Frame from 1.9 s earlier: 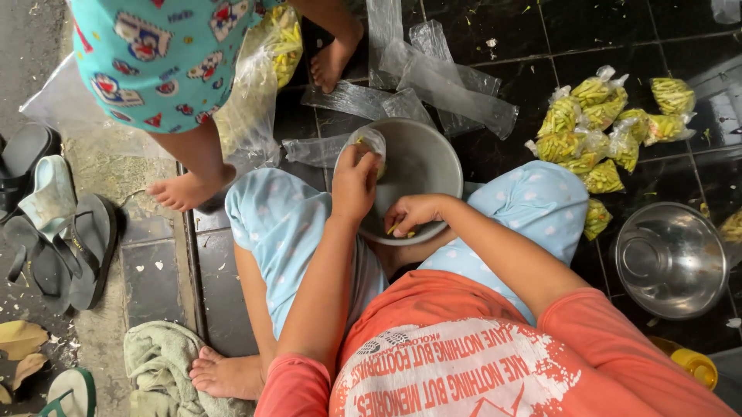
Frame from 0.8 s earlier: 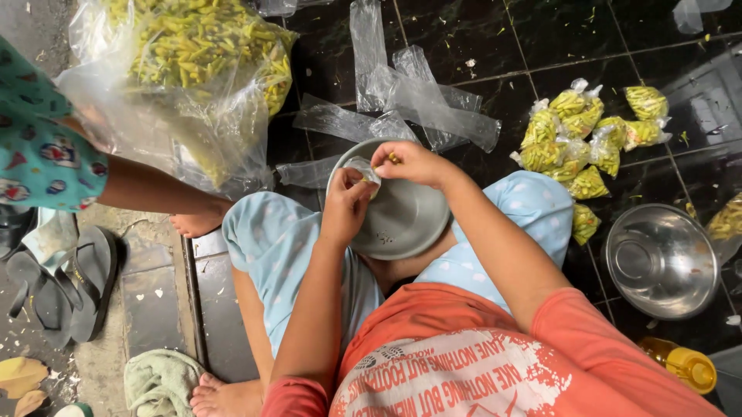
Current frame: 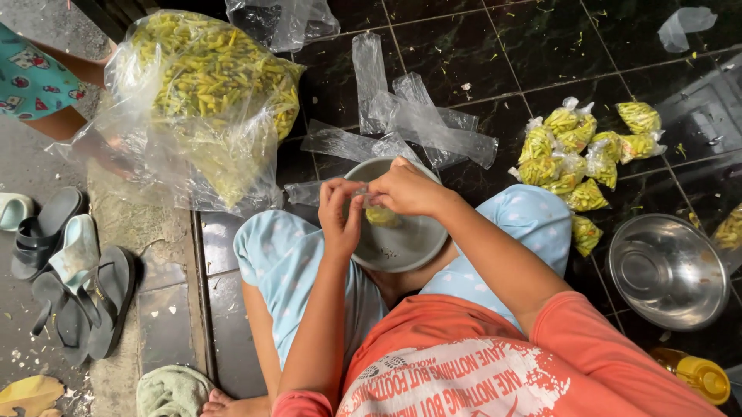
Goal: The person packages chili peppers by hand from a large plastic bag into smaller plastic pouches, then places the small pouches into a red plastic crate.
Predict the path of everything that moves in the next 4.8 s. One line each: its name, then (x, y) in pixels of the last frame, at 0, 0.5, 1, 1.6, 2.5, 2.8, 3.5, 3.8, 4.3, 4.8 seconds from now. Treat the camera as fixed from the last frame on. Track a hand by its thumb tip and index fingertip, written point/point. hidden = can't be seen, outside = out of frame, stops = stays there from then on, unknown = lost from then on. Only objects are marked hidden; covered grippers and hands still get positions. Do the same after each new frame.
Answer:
small pouch of chilies: (378, 211) (407, 251) (381, 235) (348, 189) (407, 239) (414, 242) (411, 234) (411, 235) (473, 203) (624, 177)
gray plastic bowl: (398, 226) (398, 226) (398, 226) (398, 226) (398, 226) (398, 226) (398, 226) (398, 226) (398, 226) (370, 230)
left hand: (361, 194)/(365, 185) (395, 242)/(404, 251) (384, 246)/(373, 221) (352, 210)/(359, 217) (392, 234)/(393, 228) (387, 239)/(401, 225) (398, 222)/(392, 212) (394, 228)/(394, 229) (342, 204)/(355, 216) (316, 235)/(308, 220)
right hand: (377, 203)/(376, 205) (454, 116)/(455, 124) (401, 242)/(405, 242) (392, 226)/(392, 221) (391, 213)/(395, 220) (396, 234)/(394, 225) (403, 217)/(389, 213) (399, 221)/(408, 205) (488, 184)/(483, 193) (499, 191)/(516, 171)

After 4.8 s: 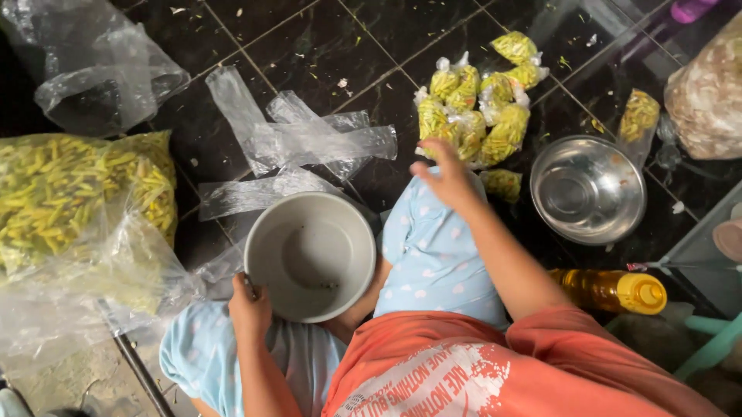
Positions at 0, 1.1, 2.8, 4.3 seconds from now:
gray plastic bowl: (311, 257) (628, 181) hidden (626, 165)
narrow empty plastic pouch: (223, 266) (275, 209) hidden hidden
left hand: (259, 287)/(245, 275) (300, 216)/(279, 215) (323, 170)/(304, 143) (325, 113)/(306, 68)
right hand: (416, 167)/(424, 142) (657, 113)/(673, 125) unknown

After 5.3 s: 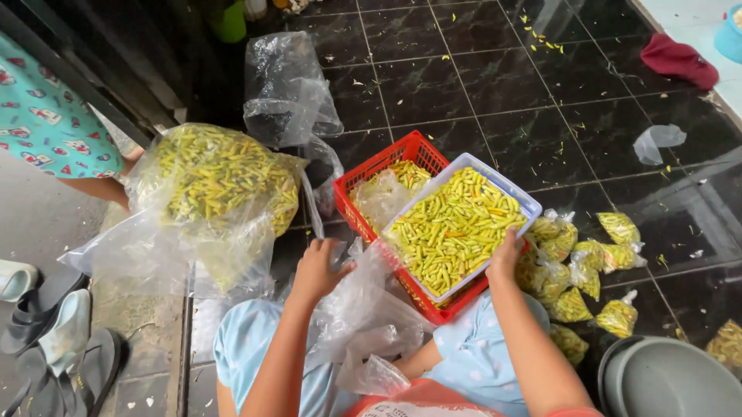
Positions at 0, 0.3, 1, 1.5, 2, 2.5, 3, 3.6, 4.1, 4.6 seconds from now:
blue plastic container: (458, 227) (499, 229) (506, 206) (464, 177) (391, 187) (406, 198) (588, 246) (681, 299) (677, 288) (677, 288)
small clear plastic bag: (380, 197) (398, 190) (364, 226) hidden hidden hidden hidden hidden hidden (413, 307)
left hand: (353, 270)/(338, 247) (387, 210)/(373, 182) (354, 259)/(343, 239) (351, 362)/(355, 351) (356, 364)/(354, 353) (348, 362)/(349, 352) (339, 367)/(349, 335) (358, 350)/(356, 340) (394, 348)/(397, 340) (365, 331)/(367, 328)
right hand: (514, 223)/(516, 232) (560, 239)/(557, 241) (551, 214)/(581, 222) (481, 186)/(511, 174) (414, 226)/(451, 193) (439, 262)/(480, 224) (628, 308)/(603, 293) (705, 330)/(655, 335) (521, 295)/(512, 275) (486, 272)/(492, 259)

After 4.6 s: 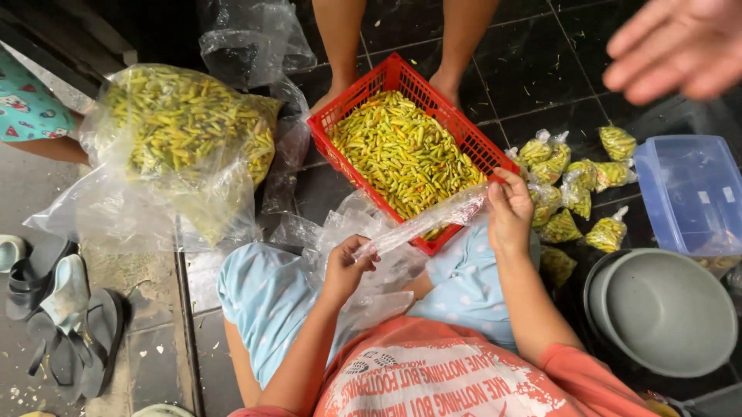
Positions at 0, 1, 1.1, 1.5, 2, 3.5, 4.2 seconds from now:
small clear plastic bag: (420, 225) (392, 243) (398, 248) (401, 247) (404, 248) (456, 203) (456, 206)
narrow empty plastic pouch: (288, 139) (288, 139) (288, 139) (288, 139) (288, 139) (283, 132) (341, 229)
left hand: (374, 253)/(375, 250) (381, 243)/(378, 245) (396, 254)/(390, 247) (400, 257)/(397, 259) (404, 267)/(397, 269) (301, 185)/(290, 164) (334, 231)/(332, 226)
right hand: (493, 183)/(499, 170) (405, 235)/(413, 236) (409, 233)/(415, 230) (405, 238)/(407, 235) (408, 244)/(407, 230) (441, 234)/(443, 214) (451, 222)/(453, 218)

